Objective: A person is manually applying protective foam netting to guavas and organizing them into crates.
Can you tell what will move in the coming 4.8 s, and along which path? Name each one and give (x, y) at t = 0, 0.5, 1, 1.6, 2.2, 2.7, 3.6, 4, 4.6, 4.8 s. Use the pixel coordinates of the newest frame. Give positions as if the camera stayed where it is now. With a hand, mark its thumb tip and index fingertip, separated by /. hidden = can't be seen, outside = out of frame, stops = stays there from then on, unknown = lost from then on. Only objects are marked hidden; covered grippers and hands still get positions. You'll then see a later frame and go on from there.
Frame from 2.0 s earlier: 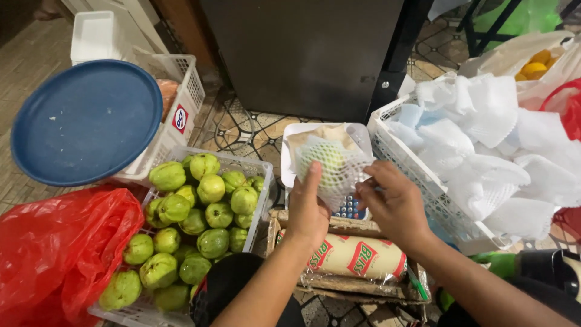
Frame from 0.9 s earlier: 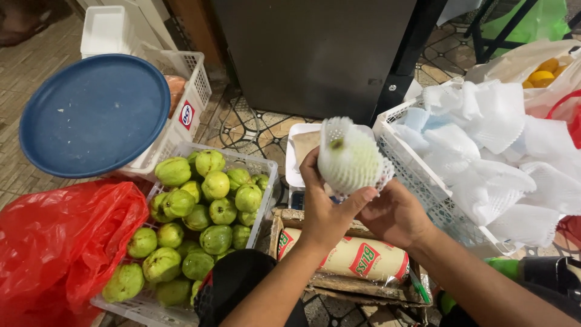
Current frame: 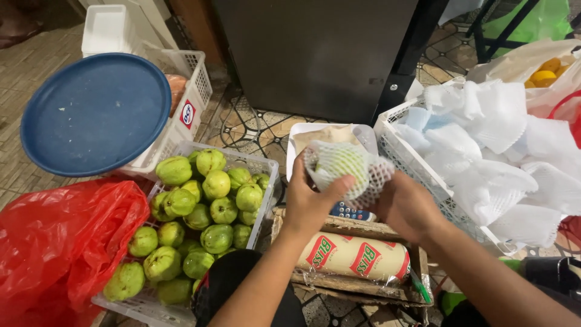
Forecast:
green guava in white foam net: (344, 170) (342, 172) (343, 176) (346, 178) (353, 175) (354, 174) (350, 171) (359, 183) stops
left hand: (360, 187)/(320, 151) (325, 154)/(321, 154) (325, 157)/(320, 164) (330, 160)/(323, 171) (369, 203)/(333, 152) (365, 195)/(338, 157) (350, 187)/(334, 151) (371, 199)/(350, 163) (364, 218)/(347, 156) (368, 214)/(348, 157)
right hand: (384, 160)/(354, 167) (387, 173)/(380, 172) (361, 182)/(358, 172) (358, 189)/(355, 164) (376, 177)/(366, 161) (378, 181)/(366, 160) (411, 156)/(412, 137) (368, 214)/(364, 152) (370, 213)/(368, 151) (373, 218)/(368, 151)

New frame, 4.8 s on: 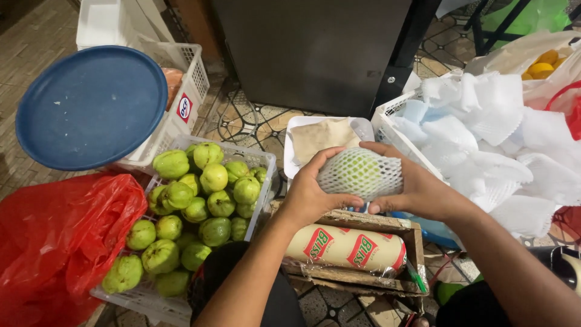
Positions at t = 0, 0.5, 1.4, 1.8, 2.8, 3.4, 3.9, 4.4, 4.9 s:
green guava in white foam net: (359, 174) (355, 172) (360, 180) (356, 185) (386, 224) (429, 246) (389, 284) (384, 264) (390, 256)
left hand: (365, 204)/(345, 148) (358, 191)/(342, 150) (360, 206)/(341, 147) (352, 190)/(342, 159) (336, 188)/(359, 197) (385, 280)/(383, 277) (388, 250)/(386, 251) (314, 224)/(314, 204) (311, 221)/(313, 218)
right hand: (369, 208)/(365, 142) (369, 213)/(359, 147) (360, 212)/(365, 155) (380, 222)/(379, 145) (382, 250)/(389, 194) (432, 267)/(424, 224) (389, 309)/(383, 262) (377, 283)/(375, 247) (386, 265)/(386, 240)

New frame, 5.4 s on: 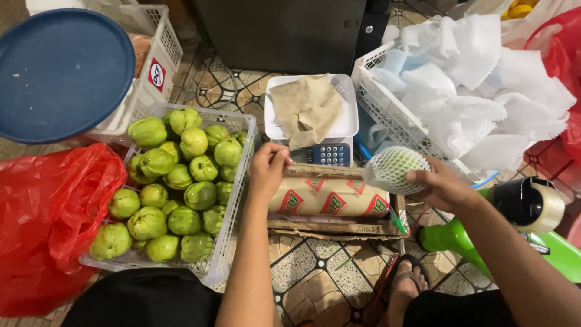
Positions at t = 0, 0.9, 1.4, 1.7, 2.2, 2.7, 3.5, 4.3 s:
green guava in white foam net: (398, 170) (385, 165) (394, 186) (340, 209) (327, 202) (343, 201) (329, 205) (332, 205)
left hand: (285, 151)/(288, 151) (364, 178)/(361, 177) (365, 151)/(368, 152) (365, 157)/(361, 158) (363, 163)/(360, 163) (359, 191)/(350, 193) (332, 262)/(344, 234) (325, 184)/(307, 203)
right hand: (403, 178)/(392, 162) (391, 178)/(369, 154) (413, 186)/(392, 155) (347, 208)/(347, 192) (335, 191)/(334, 197) (355, 182)/(335, 192) (336, 194)/(329, 205) (337, 193)/(331, 204)

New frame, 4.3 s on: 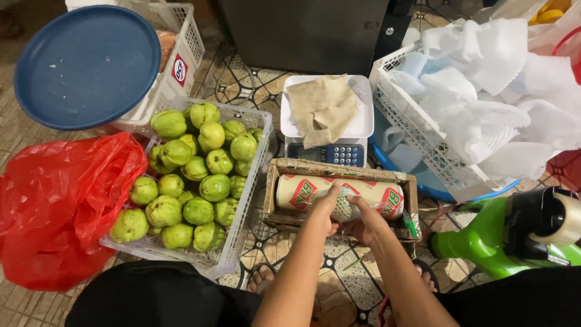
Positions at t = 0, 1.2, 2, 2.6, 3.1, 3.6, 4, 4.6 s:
green guava in white foam net: (343, 205) (347, 193) (338, 202) (344, 223) (339, 244) (340, 250) stops
green-handled knife: (410, 225) (410, 225) (410, 225) (404, 224) (425, 205) (350, 215) (319, 217) (337, 222)
left hand: (337, 184)/(319, 202) (349, 175)/(329, 195) (345, 211)/(315, 197) (342, 204)/(319, 221) (335, 233)/(318, 238) (336, 240)/(323, 249) (336, 235)/(320, 247) (337, 234)/(319, 248)
right hand: (349, 193)/(343, 204) (348, 211)/(342, 209) (344, 194)/(339, 200) (383, 217)/(380, 219) (439, 218)/(402, 204) (358, 219)/(379, 229) (334, 223)/(326, 211) (350, 224)/(343, 213)

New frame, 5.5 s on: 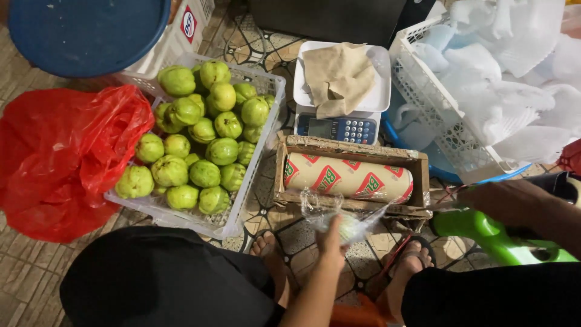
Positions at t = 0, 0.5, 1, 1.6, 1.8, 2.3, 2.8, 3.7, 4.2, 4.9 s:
green guava in white foam net: (343, 227) (349, 235) (338, 232) (356, 229) (377, 226) (349, 187) (337, 168) (366, 150) (357, 168) (353, 171)
green-handled knife: (451, 205) (335, 192) (387, 201) (448, 190) (439, 168) (415, 163) (423, 191) stops
left hand: (339, 215)/(333, 220) (346, 219)/(330, 233) (335, 222)/(336, 228) (353, 217)/(352, 220) (375, 214)/(375, 216) (350, 180)/(352, 180) (331, 162)/(339, 162) (357, 156)/(328, 123) (284, 124)/(291, 136) (347, 149)/(346, 139)
right hand: (483, 203)/(461, 203) (344, 197)/(342, 190) (396, 204)/(392, 196) (470, 194)/(461, 188) (466, 186)/(466, 177) (418, 163)/(423, 177) (408, 155)/(417, 151) (368, 159)/(362, 134) (362, 180)/(357, 148) (345, 195)/(353, 164)

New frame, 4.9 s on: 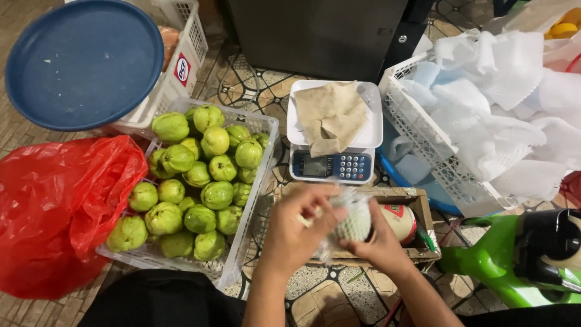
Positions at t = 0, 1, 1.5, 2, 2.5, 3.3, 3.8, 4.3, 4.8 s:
green guava in white foam net: (350, 218) (350, 223) (349, 225) (355, 221) (366, 208) (383, 198) (374, 201) (376, 195) (377, 195)
left hand: (341, 210)/(340, 195) (301, 233)/(309, 223) (323, 235)/(317, 217) (312, 212)/(309, 219) (334, 225)/(332, 222) (322, 201)/(325, 198) (329, 204)/(326, 196) (319, 214)/(312, 202) (317, 207)/(316, 205)
right hand: (344, 246)/(350, 209) (354, 254)/(351, 198) (354, 255)/(348, 198) (360, 249)/(353, 195) (369, 233)/(362, 189) (387, 222)/(378, 174) (379, 226)/(373, 184) (375, 218)/(381, 176) (375, 219)/(379, 178)

